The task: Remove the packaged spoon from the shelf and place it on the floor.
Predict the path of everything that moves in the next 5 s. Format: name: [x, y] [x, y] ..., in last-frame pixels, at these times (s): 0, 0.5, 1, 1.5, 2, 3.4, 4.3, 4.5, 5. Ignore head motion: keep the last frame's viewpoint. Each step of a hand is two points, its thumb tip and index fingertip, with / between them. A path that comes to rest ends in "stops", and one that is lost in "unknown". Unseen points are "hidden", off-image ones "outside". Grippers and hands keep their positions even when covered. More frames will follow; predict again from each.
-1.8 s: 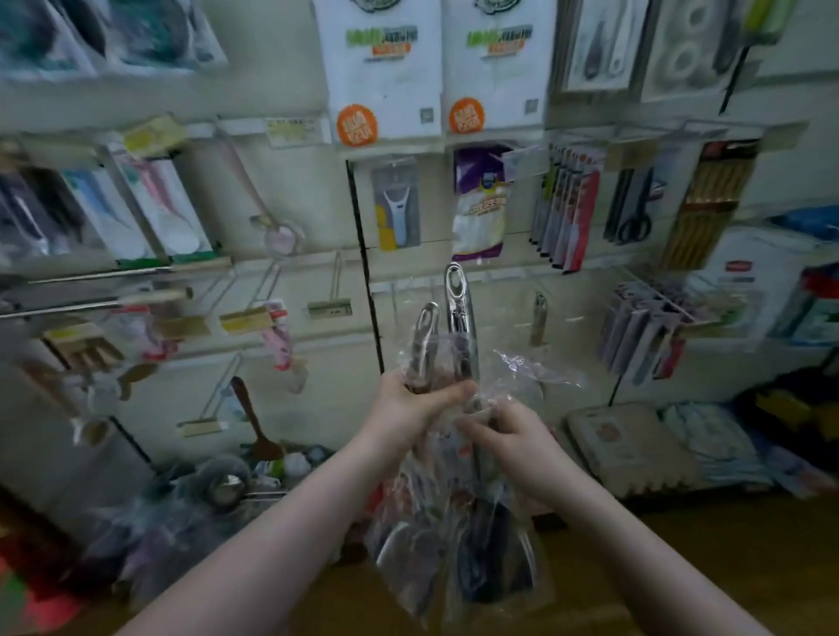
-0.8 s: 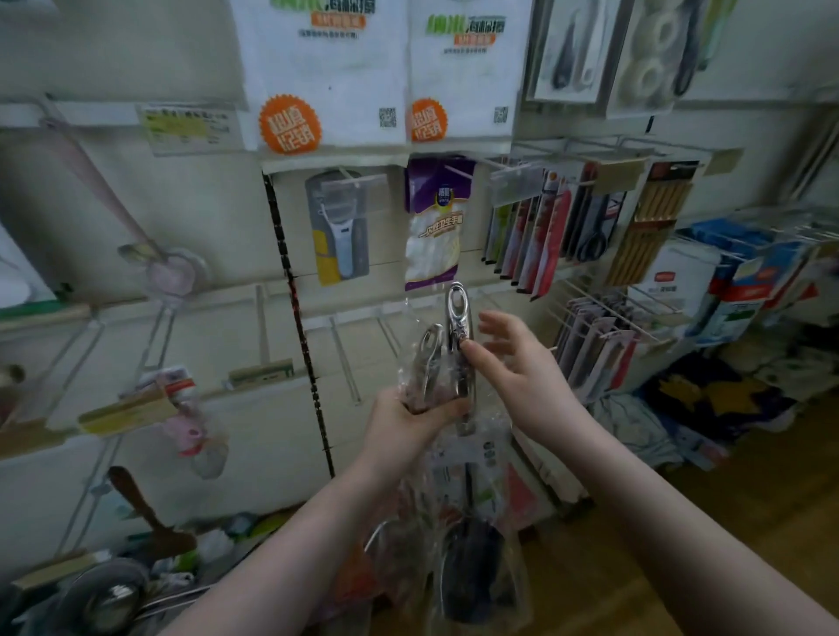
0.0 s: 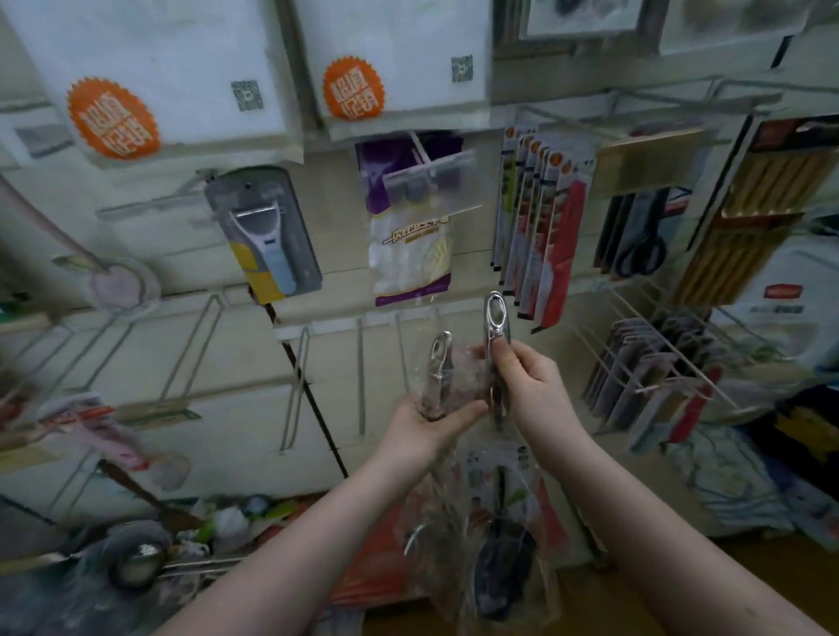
long steel spatula in clear bag: [501, 459] [524, 413] [532, 452] [538, 480] [553, 482] [528, 420] [512, 385] stops
steel spoon in clear bag: [431, 459] [438, 442] [466, 456] [484, 461] [501, 474] [503, 440] [514, 461] [515, 481] [504, 520]
left hand: [481, 402]/[486, 385] [453, 354]/[449, 357] [471, 379]/[475, 387] [505, 410]/[504, 414] [527, 434]/[532, 437] [521, 409]/[527, 413] [539, 422]/[535, 423] [541, 433]/[531, 434] [539, 460]/[533, 464]
right hand: [494, 334]/[469, 352] [516, 332]/[497, 343] [520, 383]/[504, 397] [509, 428]/[500, 436] [533, 427]/[528, 435] [514, 374]/[516, 383] [543, 393]/[533, 382] [565, 397]/[551, 381] [514, 410]/[505, 399]

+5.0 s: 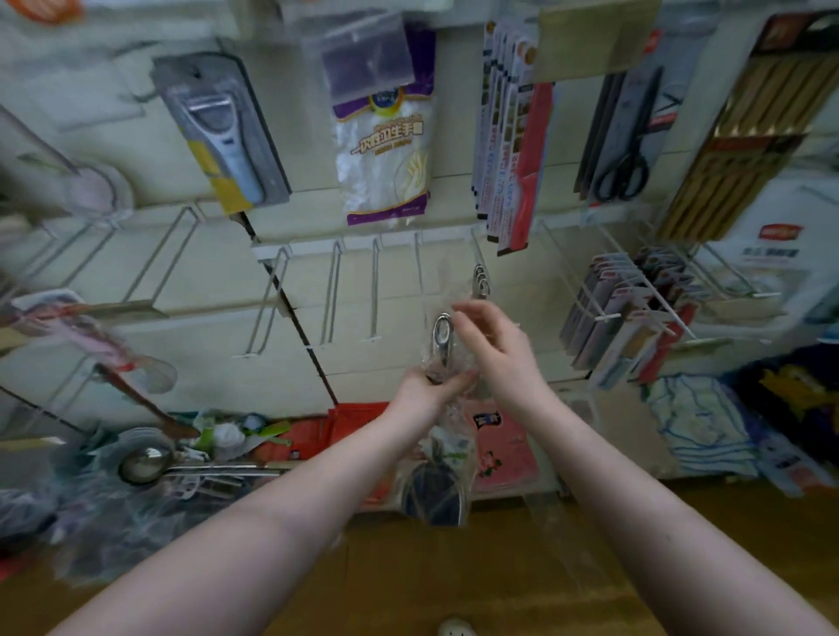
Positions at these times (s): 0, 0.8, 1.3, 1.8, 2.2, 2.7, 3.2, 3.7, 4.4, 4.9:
steel spoon in clear bag: [438, 420] [367, 482] [398, 470] [479, 416] [492, 417] [494, 439] [506, 438] [507, 426] [486, 387] [480, 362]
left hand: [478, 368]/[473, 373] [319, 497]/[321, 443] [375, 488]/[367, 462] [442, 358]/[450, 380] [458, 345]/[472, 368] [453, 351]/[462, 372] [466, 355]/[476, 379] [459, 354]/[475, 371] [468, 336]/[468, 347] [477, 342]/[475, 351]
right hand: [451, 315]/[447, 307] [252, 441]/[273, 411] [348, 428]/[339, 440] [483, 342]/[482, 333] [505, 342]/[498, 332] [483, 361]/[481, 352] [493, 354]/[490, 349] [493, 342]/[490, 339] [487, 314]/[490, 309] [487, 307]/[487, 306]

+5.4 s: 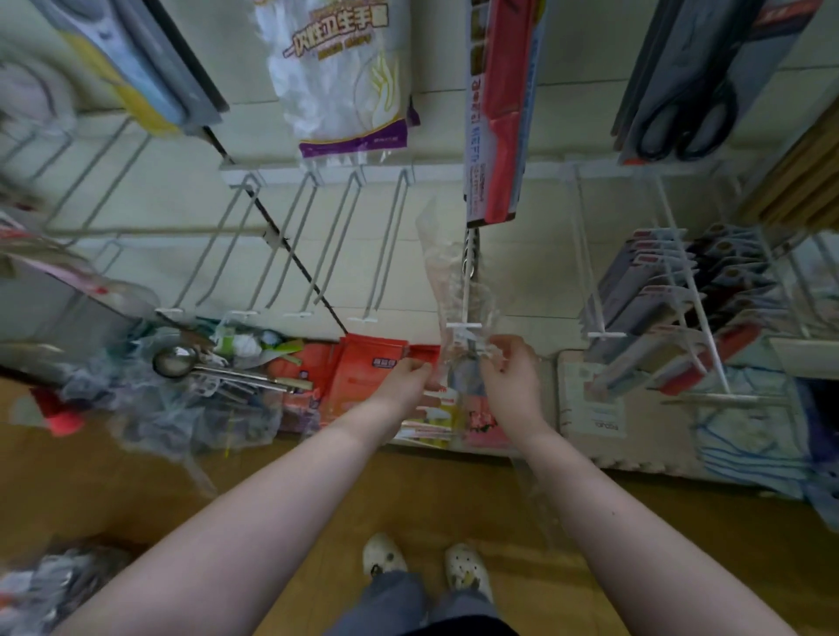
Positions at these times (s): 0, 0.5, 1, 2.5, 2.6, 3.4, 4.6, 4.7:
left hand: [430, 362]/[433, 367] [294, 413]/[296, 412] outside outside outside outside outside outside
right hand: [482, 351]/[488, 338] [329, 418]/[335, 413] outside outside outside outside outside outside

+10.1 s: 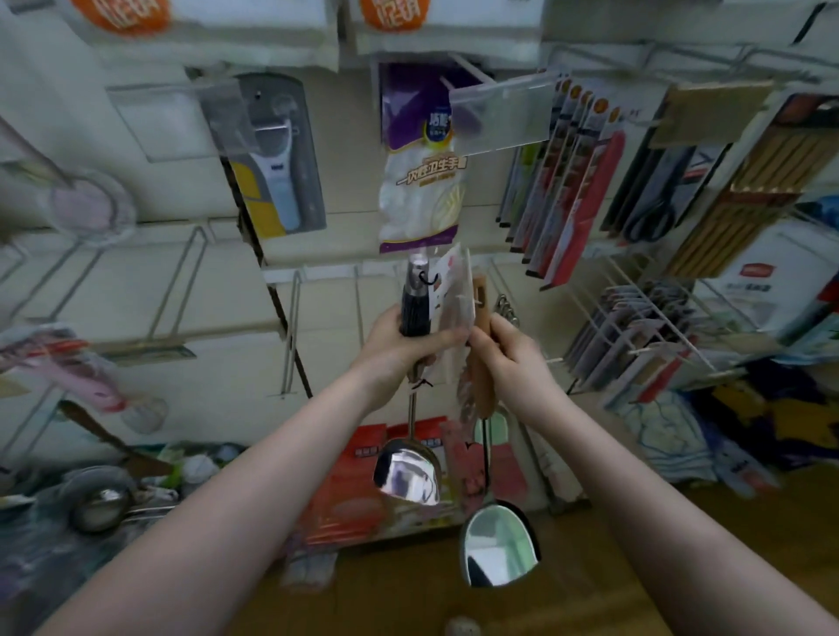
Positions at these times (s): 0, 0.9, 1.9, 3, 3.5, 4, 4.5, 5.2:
wooden-handled steel spatula: [485, 420] [487, 420] [488, 439] [475, 406] [451, 358] [442, 352] stops
black-handled steel spatula: [413, 380] [441, 407] [444, 447] [442, 417] [438, 406] [434, 396] [433, 438] [402, 461]
left hand: [473, 334]/[458, 313] [478, 352]/[468, 342] [477, 412]/[466, 397] [464, 388]/[458, 383] unknown
right hand: [467, 326]/[464, 342] [465, 359]/[449, 361] [463, 405]/[452, 402] [457, 379]/[452, 368] [445, 330]/[437, 330] [462, 347]/[461, 341] [468, 394]/[462, 390] [428, 418]/[436, 396]

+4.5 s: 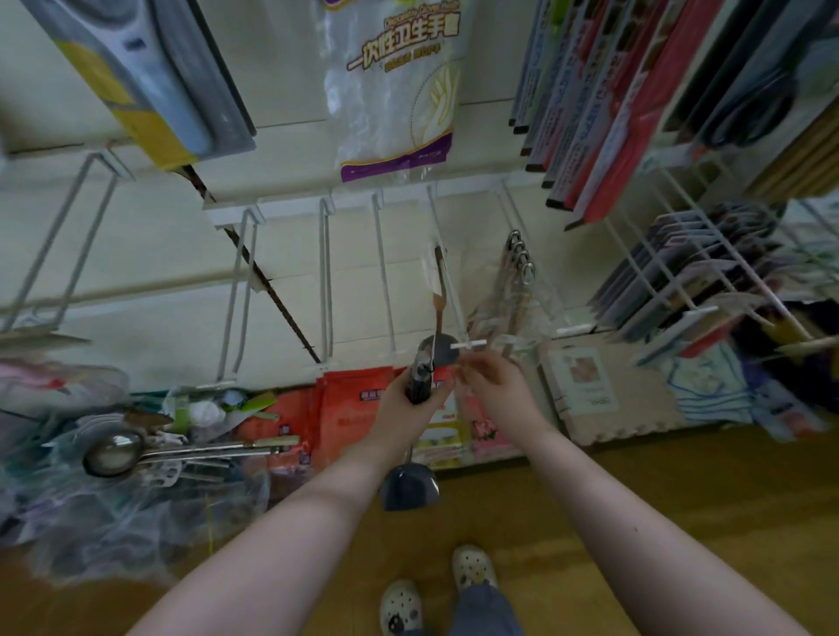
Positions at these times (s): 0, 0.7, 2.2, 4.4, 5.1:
black-handled steel spatula: [416, 426] [374, 462] [393, 455] [393, 319] [393, 319]
left hand: [456, 379]/[447, 386] [431, 423]/[424, 409] [394, 363]/[402, 378] [389, 361]/[374, 343] outside/[40, 616]
right hand: [463, 366]/[457, 359] [402, 413]/[414, 383] [429, 364]/[428, 360] [446, 382]/[449, 388] outside/[94, 612]

